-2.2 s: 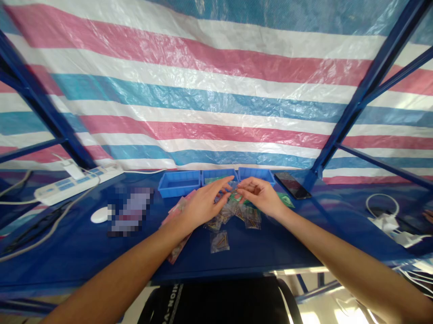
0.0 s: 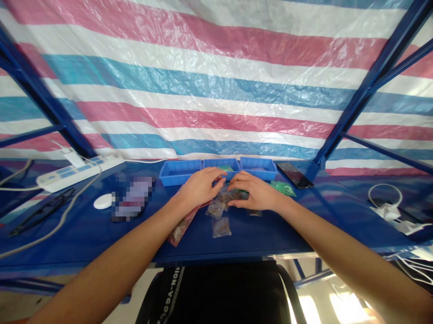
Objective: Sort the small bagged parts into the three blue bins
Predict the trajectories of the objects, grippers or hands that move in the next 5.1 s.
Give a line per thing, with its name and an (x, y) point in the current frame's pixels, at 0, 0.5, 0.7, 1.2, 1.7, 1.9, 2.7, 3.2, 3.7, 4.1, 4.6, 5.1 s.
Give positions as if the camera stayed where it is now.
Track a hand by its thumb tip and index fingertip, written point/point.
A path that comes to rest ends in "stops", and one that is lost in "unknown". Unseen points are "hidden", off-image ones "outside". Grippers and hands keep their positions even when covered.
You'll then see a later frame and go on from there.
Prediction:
small clear bag of brown parts: (230, 194) (227, 195) (224, 197) (224, 196) (227, 192) (232, 183) (230, 174) (229, 174) (229, 173) (231, 174) stops
left hand: (224, 180)/(228, 177) (225, 182)/(229, 178) (224, 182)/(229, 178) (224, 182)/(229, 178) (226, 182)/(229, 178) (229, 181)/(233, 176) (227, 179)/(232, 164) (226, 179)/(233, 165) (226, 179)/(232, 165) (227, 181)/(233, 166) (227, 181)/(236, 172) (228, 185)/(240, 176)
right hand: (231, 207)/(227, 193) (232, 197)/(230, 200) (227, 205)/(225, 199) (229, 203)/(227, 196) (233, 190)/(229, 191) (235, 180)/(233, 181) (234, 178)/(235, 173) (235, 178)/(234, 172) (236, 177)/(234, 172) (235, 175)/(235, 168) (237, 176)/(236, 169) (239, 173)/(239, 161)

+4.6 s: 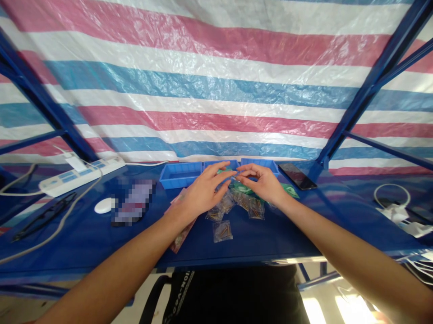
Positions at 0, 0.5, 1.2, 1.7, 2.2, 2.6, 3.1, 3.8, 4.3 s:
small clear bag of brown parts: hidden hidden hidden hidden hidden (228, 199) (226, 200) (229, 193) (234, 186)
left hand: (228, 184)/(238, 175) (230, 188)/(242, 178) (233, 184)/(236, 169) (232, 183)/(235, 179) (230, 181)/(232, 167) (228, 181)/(231, 174) (227, 181)/(232, 177) (228, 182)/(235, 178) (230, 182)/(235, 170)
right hand: (239, 179)/(237, 171) (241, 176)/(241, 163) (238, 182)/(238, 181) (243, 170)/(239, 177) (240, 177)/(240, 172) (257, 164)/(256, 160) (234, 210)/(228, 198) (239, 194)/(232, 192) (236, 184)/(237, 176)

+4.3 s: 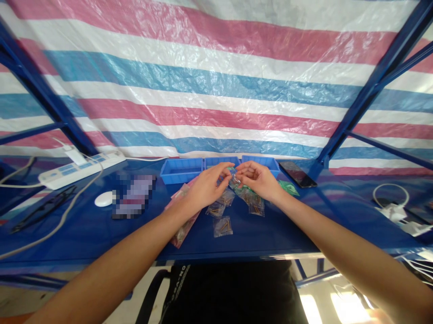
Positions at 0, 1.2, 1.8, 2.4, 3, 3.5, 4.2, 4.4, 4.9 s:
small clear bag of brown parts: (235, 182) (234, 177) (238, 173) (236, 175) (237, 174) (239, 171) (235, 174) (233, 175) (236, 171)
left hand: (231, 178)/(236, 166) (231, 179)/(236, 170) (235, 184)/(243, 173) (233, 181)/(239, 176) (231, 183)/(239, 167) (233, 180)/(240, 174) (233, 180)/(237, 167) (235, 182)/(239, 165) (233, 177)/(236, 170)

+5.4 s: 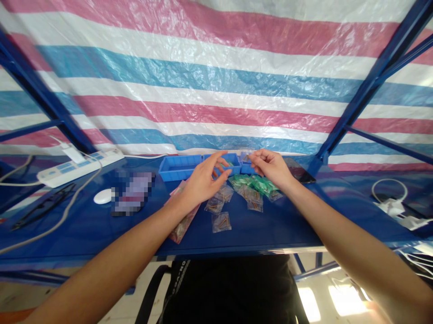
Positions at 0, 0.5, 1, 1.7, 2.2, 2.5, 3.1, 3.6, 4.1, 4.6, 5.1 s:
pink bag of parts: hidden (199, 190) (199, 186) (232, 187) (235, 174) (233, 177) (234, 173) (234, 170) (229, 169) (225, 165) (229, 166)
left hand: (230, 172)/(229, 154) (224, 176)/(226, 174) (205, 196)/(192, 194) (224, 175)/(221, 179) (232, 176)/(232, 158) (228, 175)/(231, 162) (231, 178)/(228, 157) (228, 174)/(227, 160) (233, 177)/(231, 171) (226, 168)/(217, 154) (227, 168)/(217, 148)
right hand: (250, 156)/(251, 160) (248, 163)/(247, 162) (244, 168)/(242, 164) (239, 180)/(231, 166) (239, 169)/(239, 170) (236, 172)/(237, 172) (239, 171)/(240, 169) (239, 170)/(241, 167) (239, 169)/(235, 169) (236, 173)/(236, 163) (237, 171)/(239, 167)

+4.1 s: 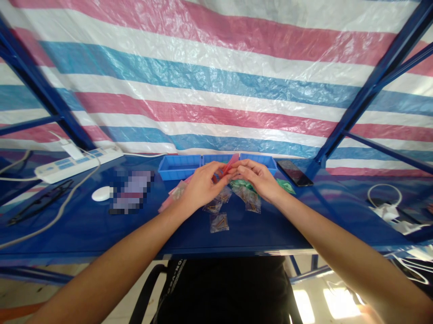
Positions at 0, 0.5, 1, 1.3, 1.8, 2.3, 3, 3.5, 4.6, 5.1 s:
pink bag of parts: (229, 169) (225, 165) (229, 166) (229, 168) (187, 151) (188, 160) (192, 165) (183, 167) stops
small clear bag of brown parts: hidden hidden hidden hidden (219, 182) (219, 182) (219, 182) (219, 182) (222, 186) (227, 185)
left hand: (232, 178)/(230, 172) (226, 168)/(217, 154) (226, 169)/(217, 149) (228, 171)/(228, 165) (185, 154)/(182, 148) (184, 161)/(181, 156) (188, 164)/(188, 161) (188, 156)/(182, 159) (223, 182)/(225, 184) (227, 182)/(229, 177)
right hand: (239, 170)/(234, 169) (235, 174)/(236, 164) (237, 171)/(238, 168) (236, 174)/(236, 164) (236, 171)/(236, 165) (235, 173)/(235, 165) (234, 174)/(233, 167) (235, 174)/(234, 167) (227, 209)/(223, 195) (234, 183)/(231, 185)

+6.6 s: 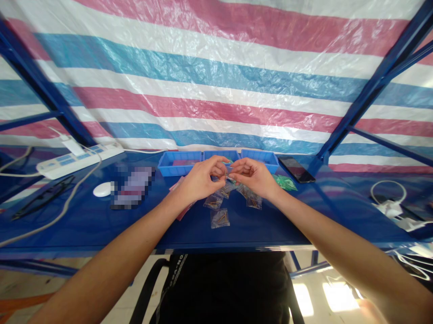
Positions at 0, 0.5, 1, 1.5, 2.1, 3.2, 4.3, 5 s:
small clear bag of brown parts: (228, 174) (229, 176) (228, 177) (228, 177) (229, 169) (232, 167) (253, 157) (251, 161)
left hand: (224, 180)/(231, 164) (224, 179)/(225, 164) (229, 177)/(229, 170) (227, 179)/(233, 161) (230, 176)/(232, 162) (227, 171)/(232, 169) (222, 178)/(226, 174) (221, 171)/(225, 168)
right hand: (230, 178)/(233, 169) (231, 178)/(234, 169) (229, 182)/(230, 172) (232, 179)/(231, 172) (234, 172)/(233, 166) (238, 164)/(238, 174) (257, 156)/(254, 154) (251, 157)/(250, 159)

